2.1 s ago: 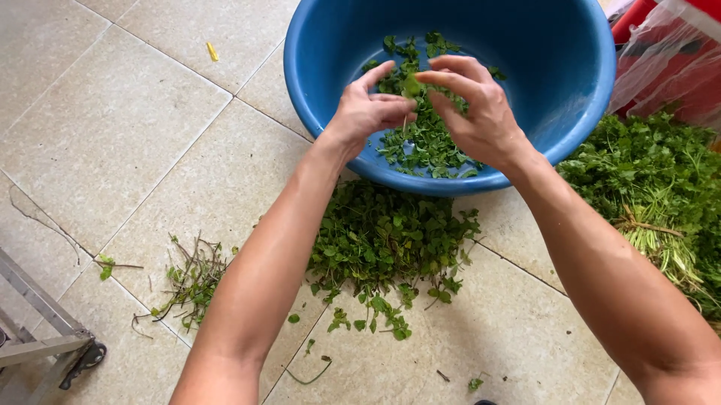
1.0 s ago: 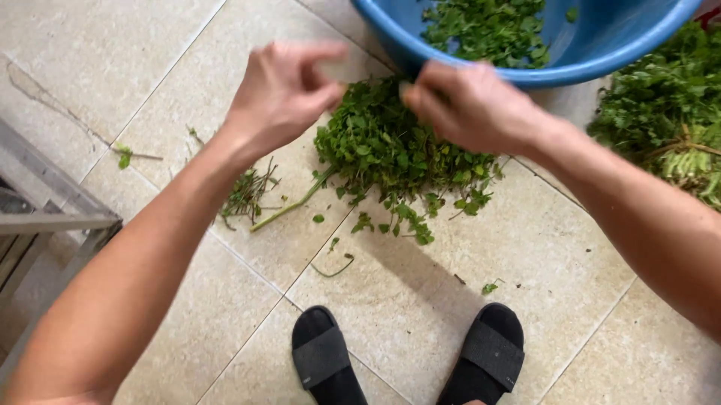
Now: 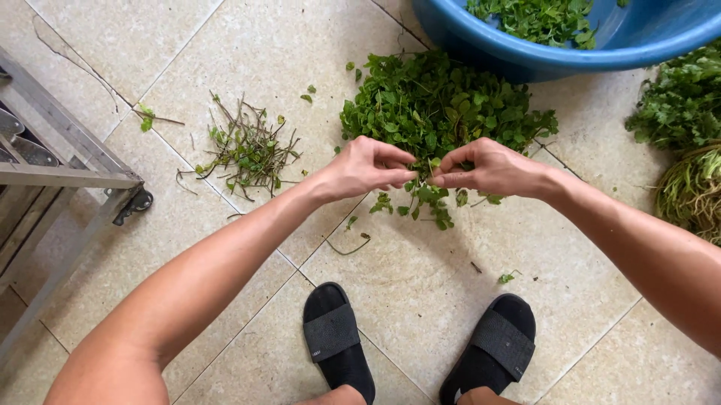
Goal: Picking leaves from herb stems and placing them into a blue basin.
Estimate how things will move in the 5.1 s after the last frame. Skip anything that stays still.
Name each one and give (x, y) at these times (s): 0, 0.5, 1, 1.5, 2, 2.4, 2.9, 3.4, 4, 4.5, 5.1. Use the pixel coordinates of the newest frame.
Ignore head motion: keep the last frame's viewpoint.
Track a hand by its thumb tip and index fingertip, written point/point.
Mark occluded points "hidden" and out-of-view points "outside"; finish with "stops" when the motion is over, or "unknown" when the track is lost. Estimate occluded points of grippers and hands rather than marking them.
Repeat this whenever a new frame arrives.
small leafy herb sprig: (422, 172) (431, 117) (429, 107) (422, 111) hidden hidden hidden hidden hidden hidden hidden
thin leafy herb sprig: (435, 206) (435, 206) (435, 206) (435, 206) (435, 206) (430, 204) (447, 211) (448, 204) (471, 97) hidden hidden
left hand: (408, 177)/(409, 165) (424, 123)/(426, 121) (429, 94)/(427, 95) (420, 91)/(421, 86) (313, 99)/(315, 100) (273, 152)/(268, 151) (415, 213)/(420, 210) (420, 207)/(420, 210) (445, 94)/(447, 93) (380, 99)/(378, 110) (382, 180)/(384, 175)
right hand: (437, 186)/(435, 185) (438, 117)/(429, 103) (444, 100)/(429, 108) (426, 97)/(419, 115) (410, 161)/(411, 172) (425, 202)/(430, 186) (450, 190)/(447, 194) (457, 196)/(440, 194) (463, 102)/(460, 100) unknown

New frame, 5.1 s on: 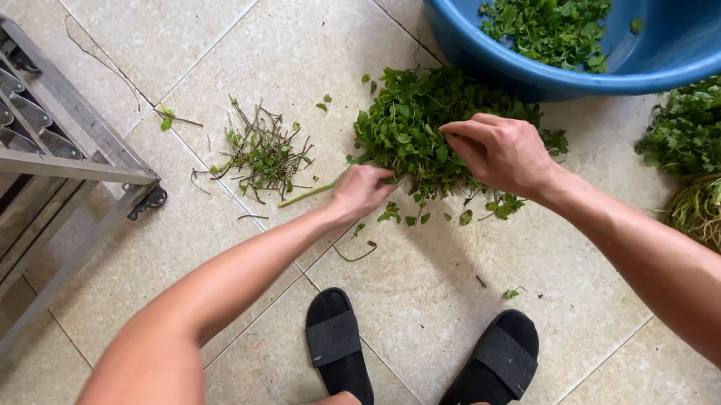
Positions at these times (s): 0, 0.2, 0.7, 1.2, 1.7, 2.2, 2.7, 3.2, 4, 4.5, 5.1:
small leafy herb sprig: hidden (404, 184) (423, 159) (414, 118) hidden hidden hidden hidden hidden hidden hidden
large branching herb sprig: hidden hidden hidden hidden hidden hidden hidden hidden hidden (465, 115) (425, 122)
left hand: (389, 185)/(391, 180) (407, 178)/(404, 180) (420, 130)/(427, 134) (409, 105)/(411, 104) (347, 179)/(334, 186) (353, 141)/(349, 151) (412, 89)/(413, 90) (429, 70)/(430, 77) (340, 145)/(338, 143) (356, 146)/(352, 138) (430, 96)/(434, 90)
right hand: (453, 140)/(447, 130) (442, 155)/(435, 142) (440, 141)/(416, 147) (419, 108)/(415, 125) (411, 134)/(403, 128) (452, 109)/(453, 113) (453, 125)/(452, 124) (448, 82)/(425, 88) (490, 80)/(480, 93) (474, 130)/(475, 121) (454, 124)/(457, 122)

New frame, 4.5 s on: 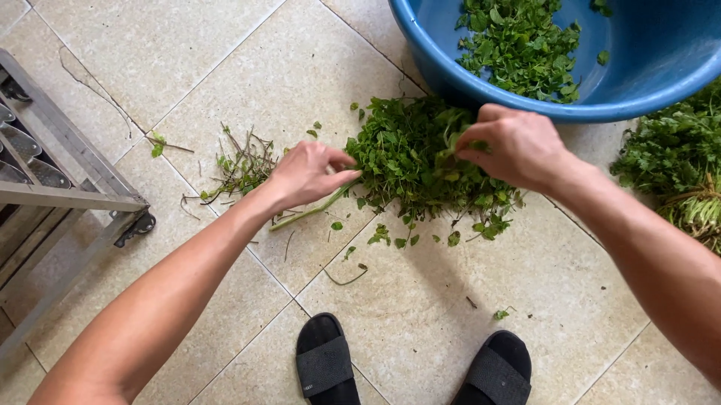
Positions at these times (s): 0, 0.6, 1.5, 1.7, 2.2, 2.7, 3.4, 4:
large branching herb sprig: (453, 144) (415, 152) (402, 150) (390, 149) (393, 149) (398, 142) (415, 131) (393, 137)
left hand: (350, 174)/(346, 167) (419, 130)/(423, 123) (414, 124)/(410, 127) (409, 115)/(403, 126) (409, 114)/(402, 125) (402, 103)/(396, 114) (415, 117)/(414, 113) (381, 100)/(386, 110)
right hand: (462, 158)/(463, 149) (443, 153)/(445, 152) (440, 134)/(441, 149) (446, 126)/(427, 144) (438, 128)/(428, 149) (433, 129)/(415, 142) (433, 116)/(439, 118) (451, 105)/(430, 118)

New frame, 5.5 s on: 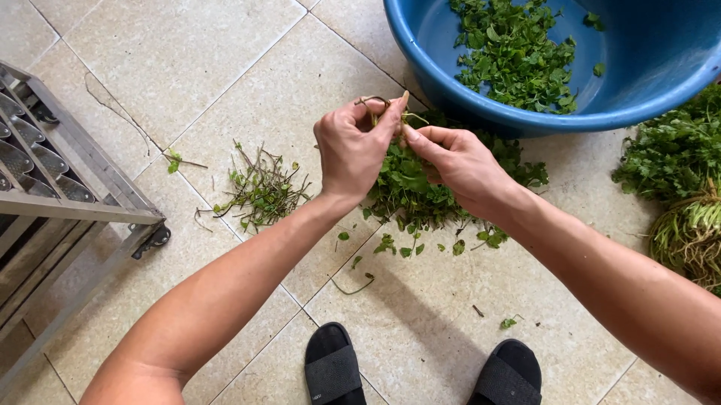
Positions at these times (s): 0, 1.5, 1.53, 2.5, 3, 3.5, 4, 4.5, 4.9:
large branching herb sprig: (397, 129) (392, 118) (392, 118) (389, 115) (395, 118) (390, 123) (400, 126) (390, 113) (394, 114)
left hand: (399, 101)/(396, 115) (379, 91)/(381, 103) (379, 91)/(381, 103) (372, 92)/(392, 80) (395, 124)/(395, 122) (390, 119)/(381, 117) (399, 119)/(397, 110) (374, 93)/(375, 95) (370, 95)/(371, 101)
right hand: (410, 134)/(398, 145) (412, 132)/(401, 146) (413, 130)/(405, 149) (396, 127)/(391, 124) (417, 110)/(413, 135) (407, 141)/(408, 153) (420, 128)/(424, 132) (432, 131)/(429, 145) (419, 124)/(398, 124)

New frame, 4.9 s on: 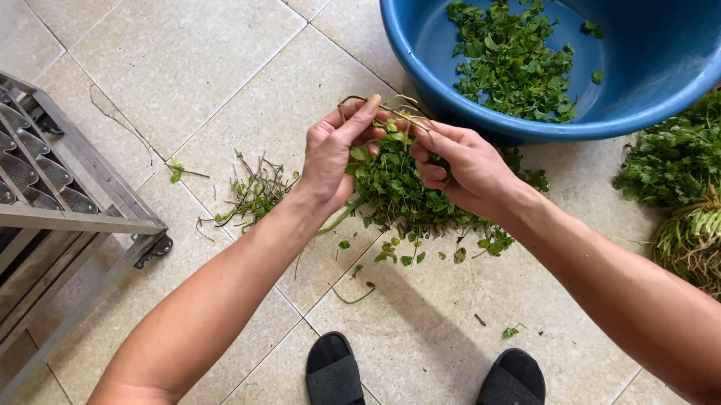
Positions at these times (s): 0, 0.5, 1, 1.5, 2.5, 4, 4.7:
small leafy herb sprig: hidden hidden hidden hidden hidden (416, 134) (392, 138)
left hand: (371, 103)/(372, 108) (385, 113)/(383, 112) (361, 94)/(392, 81) (382, 83)/(407, 80) (240, 141)/(228, 176) (275, 187)/(267, 168) (384, 118)/(385, 101)
right hand: (419, 131)/(399, 131) (413, 134)/(408, 141) (396, 135)/(385, 134) (398, 137)/(384, 148) (539, 23)/(542, 11) (415, 135)/(420, 132) (399, 119)/(380, 124)

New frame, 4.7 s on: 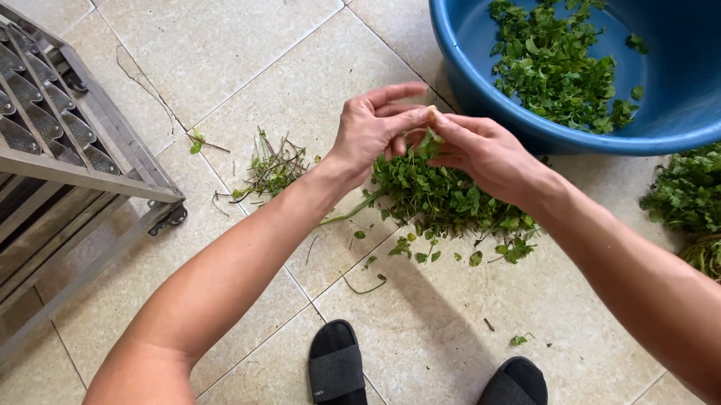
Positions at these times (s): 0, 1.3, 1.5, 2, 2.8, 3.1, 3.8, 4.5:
left hand: (424, 113)/(426, 95) (375, 153)/(373, 139) (406, 141)/(406, 114) (405, 106)/(409, 107) (330, 161)/(330, 163) (359, 191)/(355, 189) (363, 181)/(360, 182) (413, 159)/(413, 151)
right hand: (441, 116)/(418, 119) (401, 132)/(405, 130) (408, 123)/(403, 125) (426, 115)/(410, 123) (439, 147)/(429, 152) (484, 133)/(469, 139) (445, 175)/(438, 169) (441, 131)/(439, 129)

